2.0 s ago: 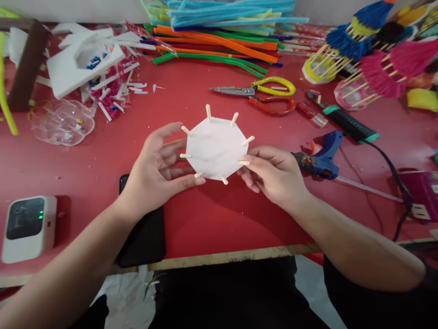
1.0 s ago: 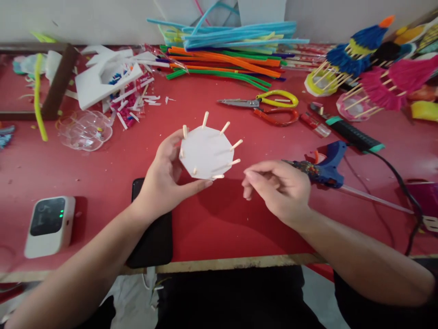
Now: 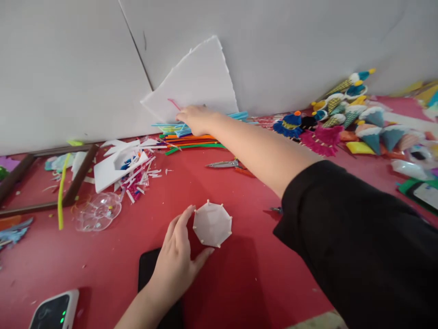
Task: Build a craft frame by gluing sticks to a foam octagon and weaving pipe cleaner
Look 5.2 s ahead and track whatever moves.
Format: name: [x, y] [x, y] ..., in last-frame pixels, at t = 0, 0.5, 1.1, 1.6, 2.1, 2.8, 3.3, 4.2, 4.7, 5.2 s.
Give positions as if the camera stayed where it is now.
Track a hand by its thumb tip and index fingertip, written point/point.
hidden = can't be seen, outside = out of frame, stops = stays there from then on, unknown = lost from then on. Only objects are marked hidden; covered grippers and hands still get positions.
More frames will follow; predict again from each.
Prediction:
large white foam sheet: [198, 84] [198, 84] [205, 91] [205, 90] [197, 96] [208, 88] stops
bundle of pastel blue and yellow pipe cleaners: [195, 126] [206, 130] [200, 134] [200, 134] [200, 134] [201, 131] [202, 134] [206, 126] [207, 120] [203, 122]
left hand: [204, 241]/[193, 209] [205, 243]/[193, 212] [204, 244]/[193, 213] [207, 244]/[193, 214] [211, 246]/[194, 213] [216, 253]/[193, 213] [209, 269]/[183, 213] [175, 144]/[176, 143] [171, 132]/[172, 132] [135, 148]/[132, 140]
right hand: [195, 128]/[180, 124] [194, 145]/[193, 138] [202, 97]/[199, 92] [228, 76]/[228, 89] [212, 98]/[211, 89] [196, 120]/[190, 119] [196, 130]/[190, 124] [195, 141]/[196, 139] [204, 132]/[197, 132] [203, 133]/[199, 129]

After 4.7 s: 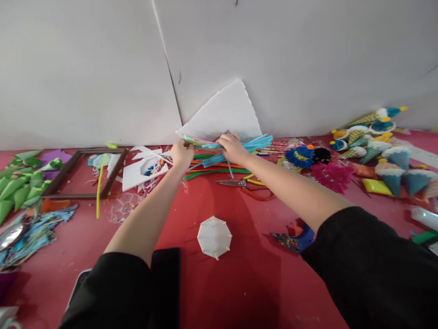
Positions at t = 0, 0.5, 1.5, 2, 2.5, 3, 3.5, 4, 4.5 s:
bundle of pastel blue and yellow pipe cleaners: [224, 150] [220, 150] [215, 145] [214, 145] [209, 142] [208, 146] [203, 138] [208, 137] [215, 145]
left hand: [191, 146]/[191, 145] [159, 156]/[157, 149] unknown
right hand: [220, 149]/[213, 148] [219, 149]/[215, 144] [243, 140]/[241, 141] [235, 147]/[232, 136] [235, 148]/[230, 139] [220, 153]/[219, 146] [217, 148]/[214, 145] [224, 147]/[217, 143] [229, 149]/[225, 145]

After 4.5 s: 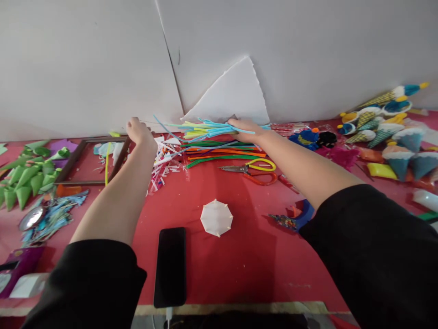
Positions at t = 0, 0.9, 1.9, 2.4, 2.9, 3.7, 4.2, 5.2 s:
white foam octagon with sticks: [216, 218] [216, 218] [216, 218] [216, 218] [216, 218] [216, 218] [216, 218] [223, 211]
bundle of pastel blue and yellow pipe cleaners: [216, 130] [222, 137] [222, 137] [222, 137] [224, 135] [225, 134] [224, 135] [230, 136]
small bunch of light blue and green pipe cleaners: hidden [174, 119] [191, 96] [203, 113] [212, 126] hidden hidden hidden
left hand: [134, 112]/[136, 114] [155, 103]/[161, 107] [154, 137]/[143, 135] [192, 145]/[191, 138] [186, 149]/[193, 149] [202, 159]/[206, 159] [224, 259]/[204, 205] [224, 227]/[205, 197]
right hand: [230, 135]/[226, 131] [211, 134]/[202, 119] [188, 109]/[191, 117] unknown

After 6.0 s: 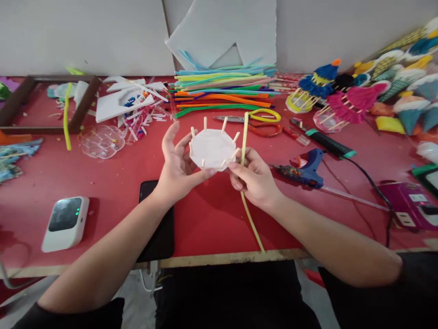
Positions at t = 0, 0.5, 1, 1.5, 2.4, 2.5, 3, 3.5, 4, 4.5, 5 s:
white foam octagon with sticks: [213, 150] [215, 142] [212, 143] [209, 146] [212, 156] [212, 156] [216, 154] [212, 148] [217, 144] [216, 150] [205, 140]
pale yellow pipe cleaner: [243, 187] [245, 187] [242, 193] [238, 193] [264, 206] [259, 200] [243, 209] [241, 200] [240, 200] [242, 197] [238, 192]
left hand: [219, 175]/[185, 123] [216, 169]/[207, 153] [212, 163]/[201, 147] [198, 160]/[199, 151] [211, 170]/[206, 150] [211, 170]/[204, 146] [219, 179]/[209, 140] [220, 178]/[194, 124] [217, 174]/[198, 126] [218, 177]/[204, 141] [204, 161]/[189, 132]
right hand: [227, 163]/[239, 161] [226, 165]/[239, 164] [231, 160]/[228, 158] [228, 159]/[229, 150] [229, 160]/[228, 174] [230, 160]/[229, 174] [227, 172]/[223, 179] [225, 169]/[226, 175] [224, 169]/[228, 178] [227, 166]/[228, 175] [227, 163]/[226, 147]

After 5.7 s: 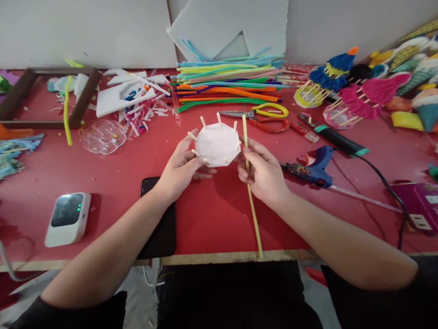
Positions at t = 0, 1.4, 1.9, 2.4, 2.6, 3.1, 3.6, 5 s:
white foam octagon with sticks: [218, 144] [224, 139] [212, 134] [226, 141] [224, 140] [222, 141] [224, 141] [223, 132]
pale yellow pipe cleaner: [250, 187] [260, 202] [255, 188] [252, 184] [250, 184] [251, 186] [252, 186] [255, 184]
left hand: [208, 162]/[199, 131] [215, 154]/[219, 143] [208, 151]/[201, 134] [207, 145]/[205, 134] [205, 144]/[205, 134] [203, 144]/[202, 133] [207, 146]/[204, 137] [218, 146]/[215, 147]
right hand: [241, 150]/[242, 137] [235, 150]/[229, 162] [242, 148]/[232, 152] [263, 134]/[246, 144] [266, 140]/[241, 145] [251, 144]/[240, 150] [254, 140]/[242, 150] [239, 161]/[229, 154]

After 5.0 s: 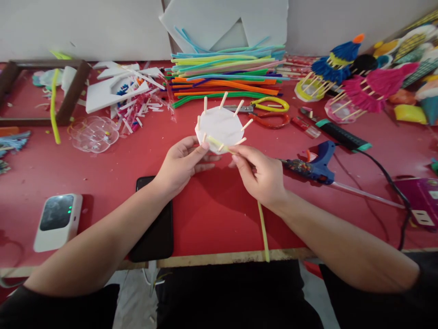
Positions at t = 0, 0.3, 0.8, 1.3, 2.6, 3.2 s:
left hand: [215, 143]/[212, 145] [214, 140]/[213, 144] [219, 150]/[216, 144] stops
right hand: [237, 159]/[227, 152] [237, 161]/[225, 154] [240, 162]/[224, 156] [236, 164]/[221, 159] [233, 165]/[225, 164] [235, 164]/[224, 162]

